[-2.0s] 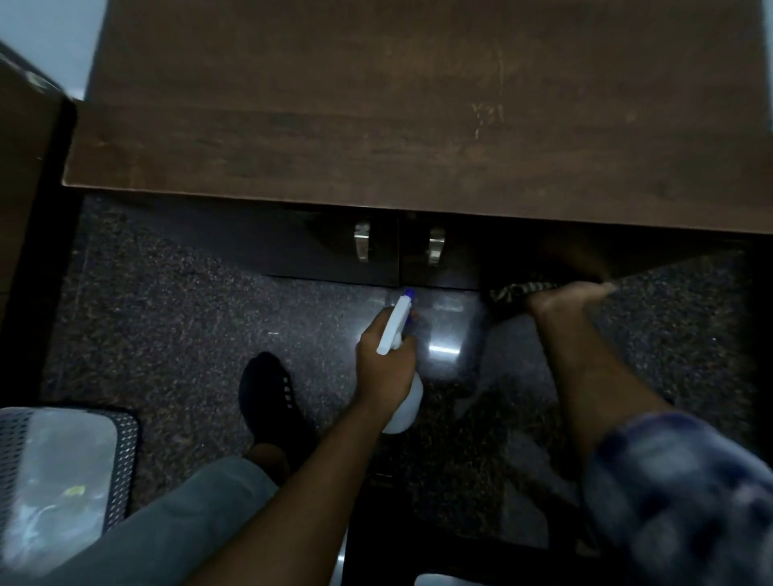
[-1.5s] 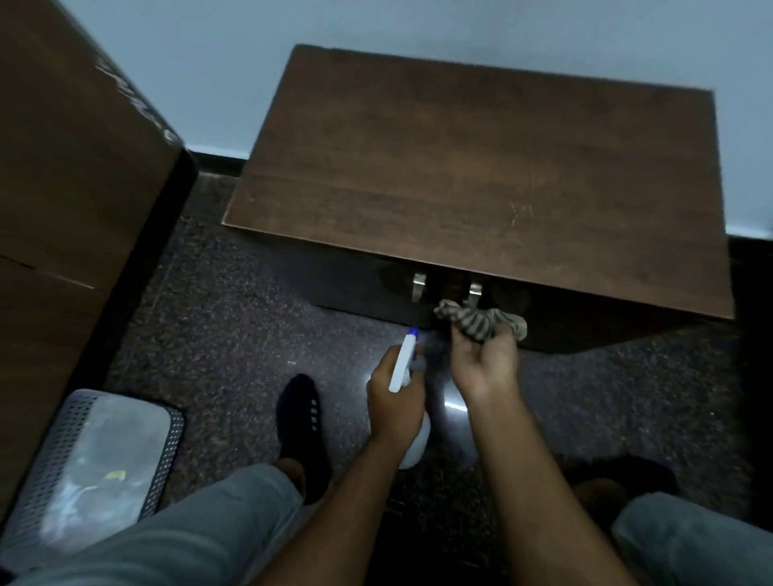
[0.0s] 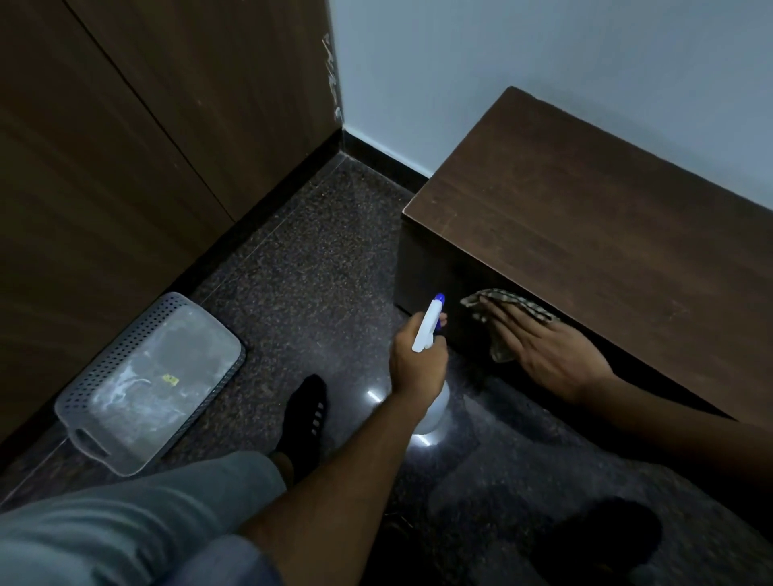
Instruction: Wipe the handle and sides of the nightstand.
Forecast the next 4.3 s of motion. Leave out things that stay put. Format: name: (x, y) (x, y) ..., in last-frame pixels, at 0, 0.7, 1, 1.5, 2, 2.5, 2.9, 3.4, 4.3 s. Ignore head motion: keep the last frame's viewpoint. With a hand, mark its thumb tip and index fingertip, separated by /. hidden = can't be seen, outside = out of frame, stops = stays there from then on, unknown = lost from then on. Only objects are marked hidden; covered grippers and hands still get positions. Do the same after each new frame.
white spray bottle with blue nozzle: (429, 365) (393, 344) (381, 359) (376, 351) (376, 353) (377, 356) (383, 362) (381, 357) (403, 377)
checked rag: (505, 314) (443, 278) (425, 278) (442, 284) (413, 276) (431, 303) (415, 310) (427, 315) (495, 358)
left hand: (436, 343)/(444, 324) (399, 323)/(404, 297) (392, 339)/(395, 309) (384, 333)/(390, 311) (383, 335)/(388, 315) (382, 337)/(391, 325) (389, 344)/(393, 327) (387, 343)/(389, 321) (414, 361)/(425, 355)
right hand: (520, 341)/(494, 309) (457, 305)/(433, 272) (434, 301)/(414, 271) (455, 305)/(434, 272) (420, 302)/(404, 273) (441, 326)/(422, 299) (417, 325)/(401, 301) (430, 344)/(419, 312) (501, 378)/(478, 353)

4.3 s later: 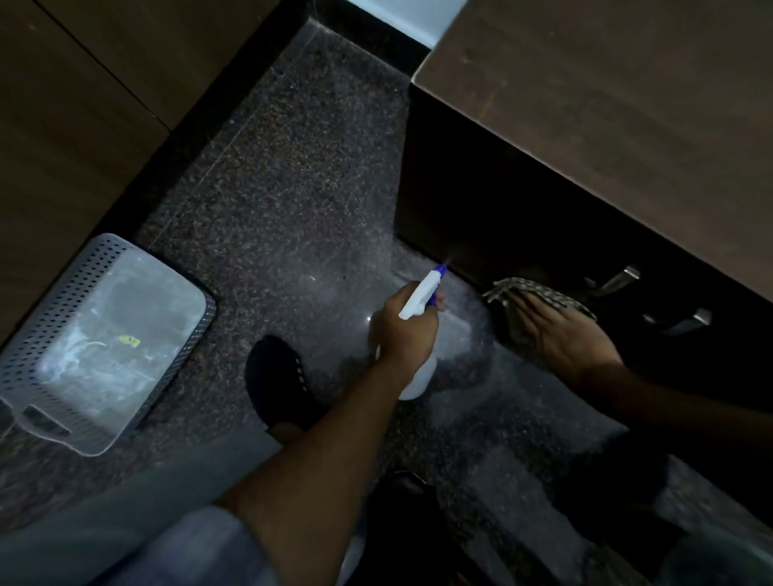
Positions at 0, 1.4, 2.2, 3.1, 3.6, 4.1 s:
white spray bottle with blue nozzle: (414, 335) (434, 344) (437, 354) (474, 358) (498, 388) (486, 377)
checked rag: (531, 302) (547, 309) (472, 271) (578, 328) (587, 398) (612, 308)
left hand: (427, 313)/(441, 305) (447, 324)/(458, 309) (446, 338)/(451, 323) (488, 335)/(507, 308) (512, 364)/(550, 358) (499, 357)/(527, 341)
right hand: (539, 328)/(508, 296) (562, 333)/(529, 300) (484, 300)/(465, 266) (565, 359)/(560, 317) (586, 394)/(573, 364) (678, 343)/(624, 298)

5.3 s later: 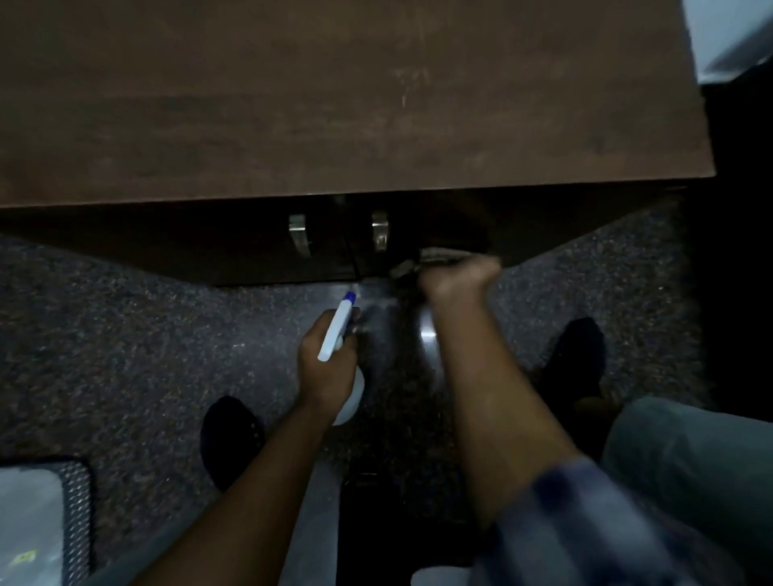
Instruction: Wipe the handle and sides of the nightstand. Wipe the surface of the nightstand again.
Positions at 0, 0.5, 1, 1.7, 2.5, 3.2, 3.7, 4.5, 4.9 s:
white spray bottle with blue nozzle: (341, 362) (413, 347) (312, 374) (250, 413) (248, 402) (286, 375) (256, 398) (111, 222) outside
checked rag: hidden hidden (512, 263) (293, 306) (315, 258) (352, 218) (511, 242) (418, 22) outside
left hand: (347, 340)/(356, 313) (421, 325)/(435, 288) (318, 336)/(334, 310) (251, 371)/(245, 337) (255, 363)/(241, 321) (300, 330)/(308, 303) (273, 330)/(291, 282) (104, 69)/(151, 35) outside

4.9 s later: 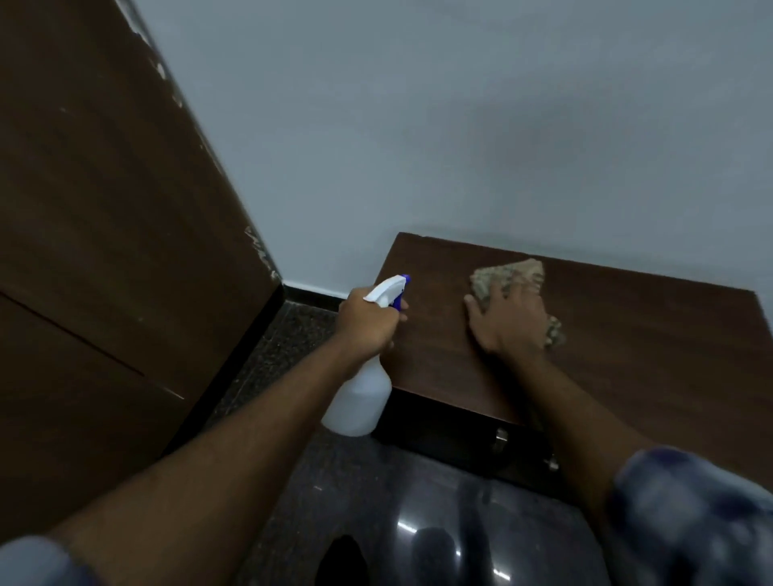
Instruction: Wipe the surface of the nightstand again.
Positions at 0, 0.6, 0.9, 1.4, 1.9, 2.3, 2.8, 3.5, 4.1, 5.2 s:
white spray bottle with blue nozzle: (366, 362) (329, 326) (350, 391) (388, 416) (436, 354) (556, 357) (468, 476) (347, 458) (418, 475) (242, 440)
checked rag: (513, 296) (399, 303) (455, 348) (528, 330) (447, 262) (669, 308) (675, 385) (444, 275) (642, 387) (420, 357)
left hand: (390, 317)/(410, 300) (354, 286)/(369, 272) (373, 347)/(395, 329) (414, 366)/(440, 351) (466, 309)/(483, 304) (598, 315)/(609, 313) (496, 433)/(524, 419) (367, 417)/(388, 392) (437, 431)/(462, 405) (242, 390)/(255, 344)
right hand: (470, 298)/(496, 281) (366, 317)/(367, 288) (441, 350)/(430, 335) (536, 339)/(539, 308) (449, 302)/(453, 254) (651, 310)/(661, 286) (624, 382)/(672, 368) (434, 278)/(438, 254) (604, 386)/(645, 368) (419, 352)/(414, 354)

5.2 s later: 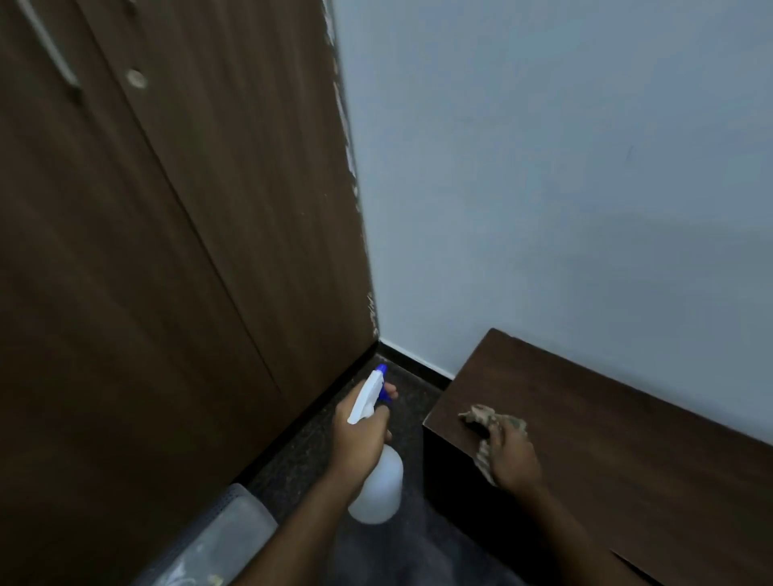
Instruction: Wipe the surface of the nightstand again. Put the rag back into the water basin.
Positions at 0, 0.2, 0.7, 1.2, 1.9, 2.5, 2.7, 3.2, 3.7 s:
white spray bottle with blue nozzle: (374, 449) (313, 457) (141, 437) outside outside outside outside outside outside
checked rag: (493, 435) (465, 420) (426, 336) (187, 318) (110, 489) (224, 515) (242, 514) (225, 547) (224, 551)
left hand: (379, 417)/(395, 391) (321, 416)/(338, 384) (151, 366)/(163, 328) outside outside outside (111, 582)/(111, 585) outside outside
right hand: (493, 431)/(488, 431) (481, 389)/(451, 386) (460, 318)/(419, 288) (215, 278)/(184, 246) (106, 470)/(100, 441) (219, 502)/(218, 499) (232, 512)/(235, 504) outside/(215, 550) outside/(217, 550)

